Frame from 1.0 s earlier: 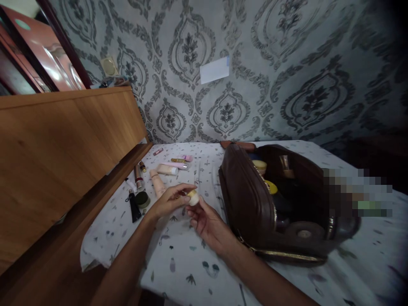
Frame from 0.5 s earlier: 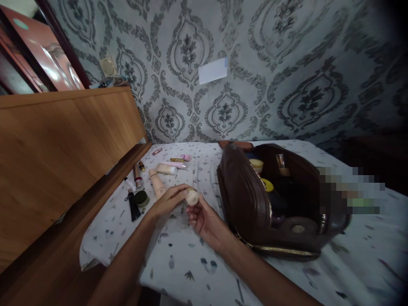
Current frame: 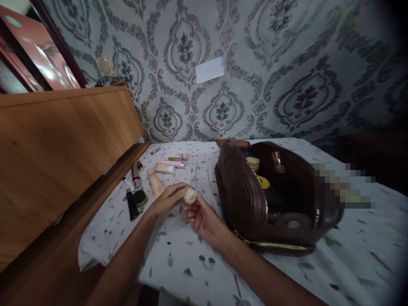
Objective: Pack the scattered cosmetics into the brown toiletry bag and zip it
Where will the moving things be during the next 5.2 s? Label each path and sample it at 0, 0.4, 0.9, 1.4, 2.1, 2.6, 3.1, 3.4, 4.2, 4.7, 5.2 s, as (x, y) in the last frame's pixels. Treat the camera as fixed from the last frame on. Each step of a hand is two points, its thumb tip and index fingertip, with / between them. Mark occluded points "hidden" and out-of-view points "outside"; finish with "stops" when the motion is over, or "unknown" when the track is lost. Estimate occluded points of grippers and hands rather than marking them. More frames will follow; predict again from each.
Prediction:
small cream jar with yellow lid: (190, 196) (190, 196) (191, 195) (190, 196) (190, 196) (190, 196) (192, 197) (191, 197) (189, 190) (283, 156) (285, 162)
left hand: (188, 189)/(195, 190) (187, 189)/(194, 190) (189, 190)/(193, 192) (188, 190)/(193, 192) (189, 191)/(193, 192) (188, 192)/(192, 192) (190, 197)/(193, 190) (190, 196)/(192, 190) (187, 189)/(189, 182) (280, 158)/(273, 148) (281, 164)/(278, 158)

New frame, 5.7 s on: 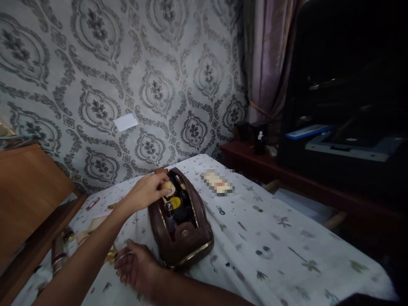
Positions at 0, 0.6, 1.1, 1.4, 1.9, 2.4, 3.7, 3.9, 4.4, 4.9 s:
small cream jar with yellow lid: (168, 188) (169, 190) (172, 194) stops
left hand: (170, 189)/(169, 187) (170, 191)/(170, 188) (173, 196)/(171, 193) (174, 198)/(171, 194) (173, 201)/(172, 195) (171, 184)/(171, 182) (101, 298)/(103, 290) stops
right hand: (132, 240)/(120, 254) (128, 238)/(120, 254) (130, 241)/(121, 253) (130, 241)/(121, 254) (128, 240)/(120, 255) (125, 241)/(117, 256) outside outside outside outside

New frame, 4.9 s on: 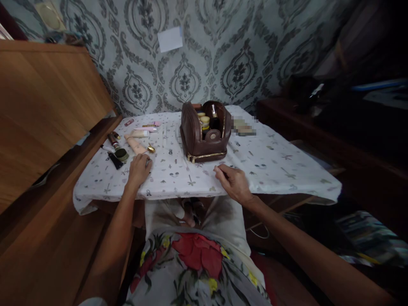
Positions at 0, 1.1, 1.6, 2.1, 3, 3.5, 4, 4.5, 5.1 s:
pink tube with silver cap: (148, 129) (148, 129) (148, 129) (148, 129) (148, 129) (148, 129) (148, 129) (148, 129) (146, 120)
left hand: (150, 161)/(150, 160) (151, 162)/(152, 161) (149, 157)/(151, 155) (152, 150)/(158, 151) (152, 148)/(156, 145) (154, 146)/(156, 143) (128, 136)/(131, 136) (141, 132)/(144, 133) (156, 127)/(159, 126)

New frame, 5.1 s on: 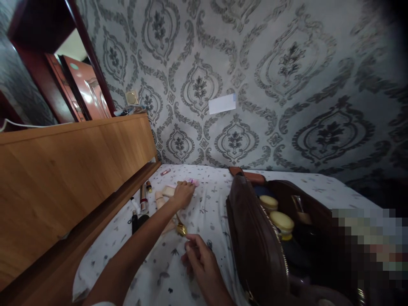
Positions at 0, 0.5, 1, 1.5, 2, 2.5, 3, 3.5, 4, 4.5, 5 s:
pink tube with silver cap: (181, 182) (180, 175) (212, 164) (254, 172) (251, 186) (246, 191) (248, 190) (249, 192) (254, 195) stops
left hand: (190, 192)/(195, 190) (178, 170)/(178, 167) (207, 147)/(201, 141) (271, 155)/(259, 151) (268, 176)/(264, 172) (265, 185)/(260, 178) (268, 182)/(262, 178) (269, 185)/(261, 182) (277, 192)/(265, 189) (271, 192)/(265, 189) (269, 189)/(265, 187)
right hand: (185, 243)/(183, 241) (186, 244)/(183, 242) (183, 246)/(182, 243) (183, 248)/(180, 246) (183, 246)/(181, 249) (183, 246)/(178, 248) (182, 247)/(178, 249) (182, 249)/(178, 248) (181, 246)/(178, 249) stops

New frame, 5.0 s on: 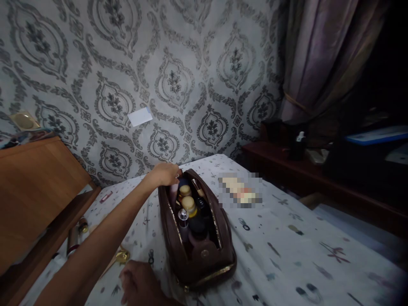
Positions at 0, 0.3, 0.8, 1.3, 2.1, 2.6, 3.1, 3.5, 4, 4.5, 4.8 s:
cream tube with white cap: (118, 217) (118, 217) (118, 217) (118, 217) (118, 217) (118, 217) (118, 217) (121, 208) (125, 195) (132, 175) (168, 166)
left hand: (176, 181)/(176, 180) (176, 182)/(176, 179) (173, 188)/(174, 185) (173, 189)/(175, 185) unknown
right hand: (121, 277)/(116, 285) (120, 277)/(116, 285) (121, 278)/(117, 286) (122, 278)/(118, 288) (122, 277)/(119, 284) (118, 274)/(116, 284) (111, 275)/(115, 283) (109, 277)/(115, 284) (110, 277)/(115, 286) (116, 279)/(118, 285) (117, 279)/(118, 286)

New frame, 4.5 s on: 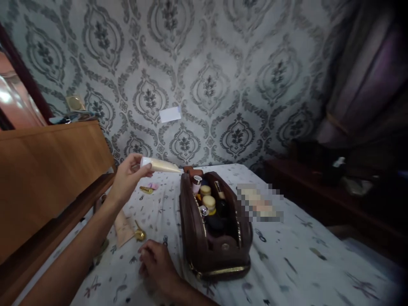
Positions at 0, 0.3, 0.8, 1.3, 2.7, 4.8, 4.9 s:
cream tube with white cap: (160, 166) (196, 164) (207, 171) (209, 180) (210, 186) stops
left hand: (152, 165)/(146, 161) (193, 158)/(190, 153) (206, 165)/(205, 161) (208, 174)/(207, 170) unknown

